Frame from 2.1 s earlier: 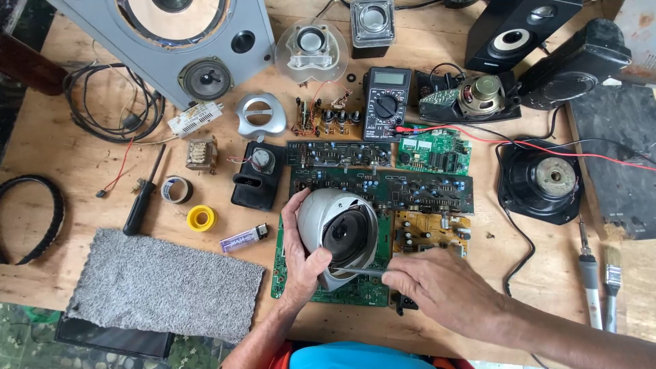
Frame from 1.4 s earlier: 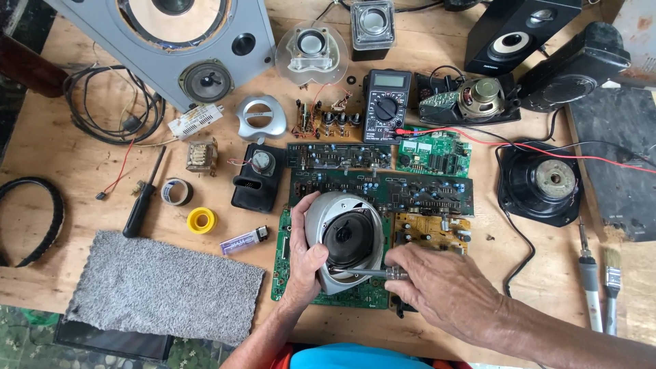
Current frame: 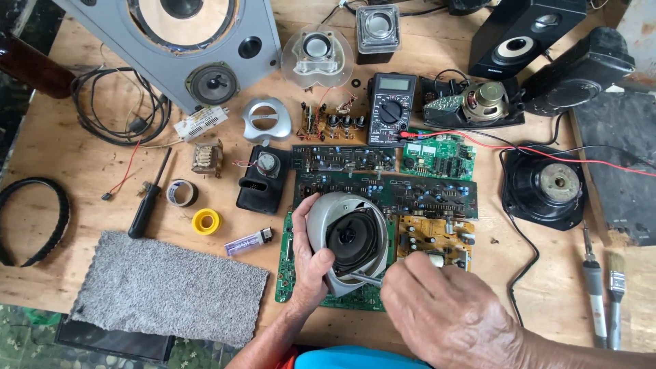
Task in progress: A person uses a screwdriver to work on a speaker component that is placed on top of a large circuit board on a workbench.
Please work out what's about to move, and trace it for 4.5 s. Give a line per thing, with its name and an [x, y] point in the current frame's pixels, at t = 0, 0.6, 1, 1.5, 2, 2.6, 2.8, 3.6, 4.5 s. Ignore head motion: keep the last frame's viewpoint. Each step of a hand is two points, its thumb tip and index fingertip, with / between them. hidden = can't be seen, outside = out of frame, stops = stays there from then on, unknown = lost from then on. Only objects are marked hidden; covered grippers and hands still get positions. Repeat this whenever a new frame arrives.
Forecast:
round silver speaker with black cone: [347, 239] [350, 239] [350, 238] [352, 239] [354, 241] [360, 243] [364, 246] [371, 250] [371, 251]
clear-handled tester screwdriver: [381, 284] [381, 282] [378, 278] [379, 277] [381, 278] [361, 281] [339, 292] [339, 304] [371, 289]
left hand: [329, 254]/[317, 198] [331, 254]/[320, 199] [330, 250]/[321, 198] [332, 249]/[325, 199] [335, 250]/[325, 199] [326, 249]/[340, 203] [324, 244]/[344, 207] [335, 243]/[359, 213] [338, 244]/[359, 212]
right hand: [396, 288]/[407, 301] [392, 281]/[406, 297] [404, 277]/[401, 273] [404, 270]/[406, 281] [401, 272]/[407, 287] [366, 279]/[361, 277] [362, 278]/[356, 278] [363, 275]/[357, 276] [395, 296]/[372, 288]

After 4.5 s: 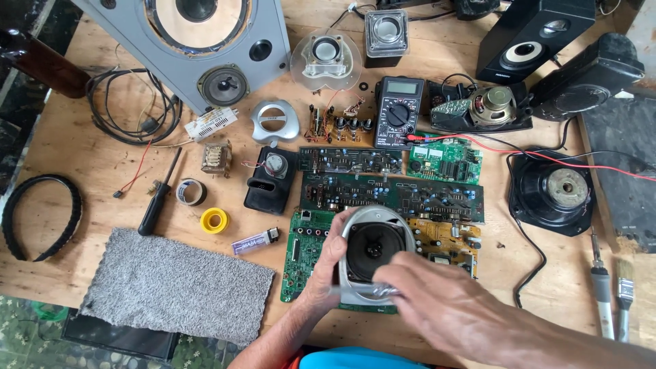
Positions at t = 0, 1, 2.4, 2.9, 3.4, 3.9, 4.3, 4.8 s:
round silver speaker with black cone: [375, 252] [370, 242] [370, 240] [375, 243] stops
clear-handled tester screwdriver: [375, 290] [431, 300] [430, 278] [428, 294] stops
left hand: [342, 245]/[363, 213] [339, 247]/[344, 194] [347, 250]/[344, 195] [346, 251]/[350, 196] stops
right hand: [398, 297]/[376, 289] [437, 321]/[436, 293] [432, 290]/[432, 275] [437, 308]/[435, 286] stops

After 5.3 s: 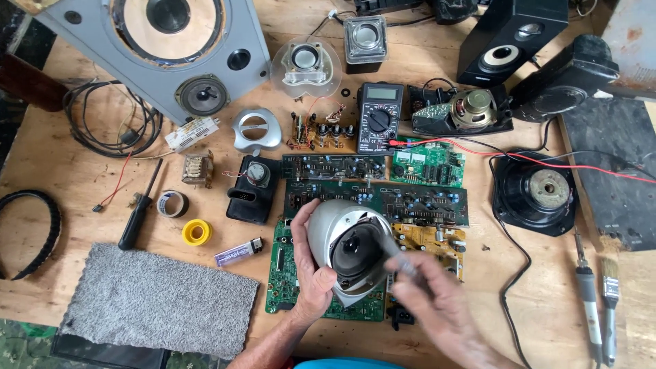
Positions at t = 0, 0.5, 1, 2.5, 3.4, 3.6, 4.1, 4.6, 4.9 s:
round silver speaker with black cone: [352, 249] [345, 243] [346, 240] [409, 252] [465, 233] [470, 213] [509, 207] [512, 202] [472, 202]
clear-handled tester screwdriver: [400, 261] [353, 284] [349, 288] [499, 258] [567, 219] [567, 228] [534, 231] [528, 237] [530, 231]
left hand: [332, 270]/[315, 205] [334, 275]/[307, 207] [346, 277]/[305, 209] [369, 252]/[385, 209] [443, 233]/[436, 189] [461, 222]/[438, 172] [516, 264]/[469, 169] [521, 243]/[465, 166] [437, 185]/[445, 171]
right hand: [396, 289]/[390, 271] [357, 281]/[359, 278] [362, 290]/[363, 280] [472, 277]/[471, 260] [548, 230]/[533, 226] [555, 234]/[535, 229] [508, 235]/[492, 214] [520, 244]/[503, 230] [517, 252]/[518, 245]

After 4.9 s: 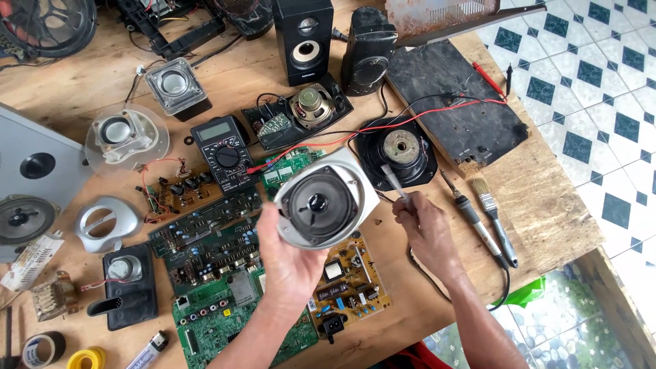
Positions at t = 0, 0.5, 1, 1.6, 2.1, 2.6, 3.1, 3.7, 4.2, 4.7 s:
round silver speaker with black cone: [323, 202] [303, 222] [297, 256] [294, 280] [283, 289] [256, 294] [248, 301] [254, 316] [259, 318] [251, 320]
clear-handled tester screwdriver: [401, 192] [379, 203] [410, 195] [345, 244] [333, 257] [350, 240] [317, 283] [293, 271] [299, 272] [303, 292]
left hand: [274, 208]/[294, 182] [246, 229]/[282, 204] [243, 265]/[275, 233] [288, 320]/[254, 249] [279, 319]/[245, 262] [255, 321]/[209, 267] [250, 329]/[201, 277] [255, 348]/[209, 290] [259, 349]/[215, 292] [262, 343]/[203, 301]
right hand: [400, 214]/[397, 209] [396, 213]/[384, 202] [407, 214]/[396, 211] [338, 293]/[331, 232] [322, 285]/[317, 275] [360, 265]/[353, 253] [340, 285]/[322, 271] [315, 266]/[303, 254] [319, 266]/[307, 254] [315, 299]/[315, 282]

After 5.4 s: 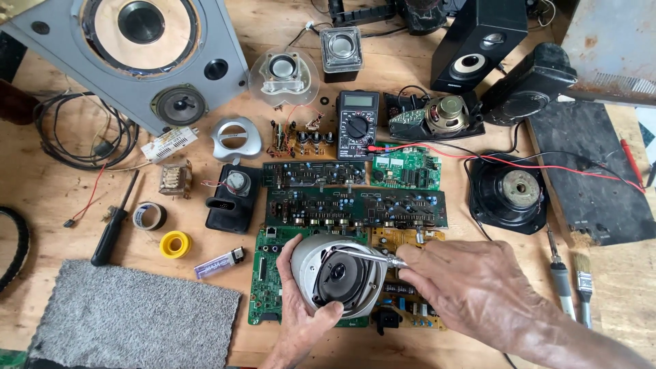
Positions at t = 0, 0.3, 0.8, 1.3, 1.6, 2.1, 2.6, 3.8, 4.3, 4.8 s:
clear-handled tester screwdriver: [392, 260] [371, 256] [386, 238] [373, 245] [390, 249] [404, 251] [406, 257] [409, 257] [408, 259] [402, 264]
right hand: [402, 269]/[402, 256] [390, 266]/[378, 246] [379, 236]/[411, 244] [392, 239]/[389, 239] [398, 258]/[397, 237] [412, 263]/[407, 243] [414, 271]/[413, 249] [416, 271]/[415, 250] [414, 271]/[414, 251] [411, 274]/[416, 249]

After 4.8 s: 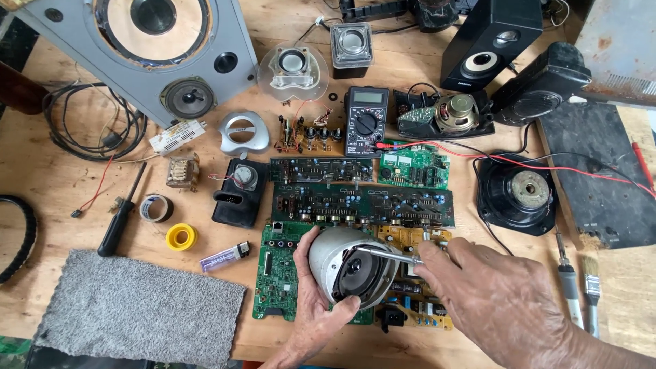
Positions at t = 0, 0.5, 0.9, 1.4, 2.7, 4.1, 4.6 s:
clear-handled tester screwdriver: [412, 260] [390, 252] [397, 248] [388, 247] [392, 239] [385, 237] [396, 236]
left hand: [355, 294]/[316, 230] [352, 293]/[317, 231] [355, 294]/[323, 230] [352, 288]/[318, 227] [355, 281]/[312, 226] stops
right hand: [420, 270]/[426, 245] [410, 258]/[403, 242] [383, 265]/[416, 213] [409, 237]/[414, 263] [385, 245]/[417, 245] [428, 229]/[410, 235] [395, 240]/[413, 231]

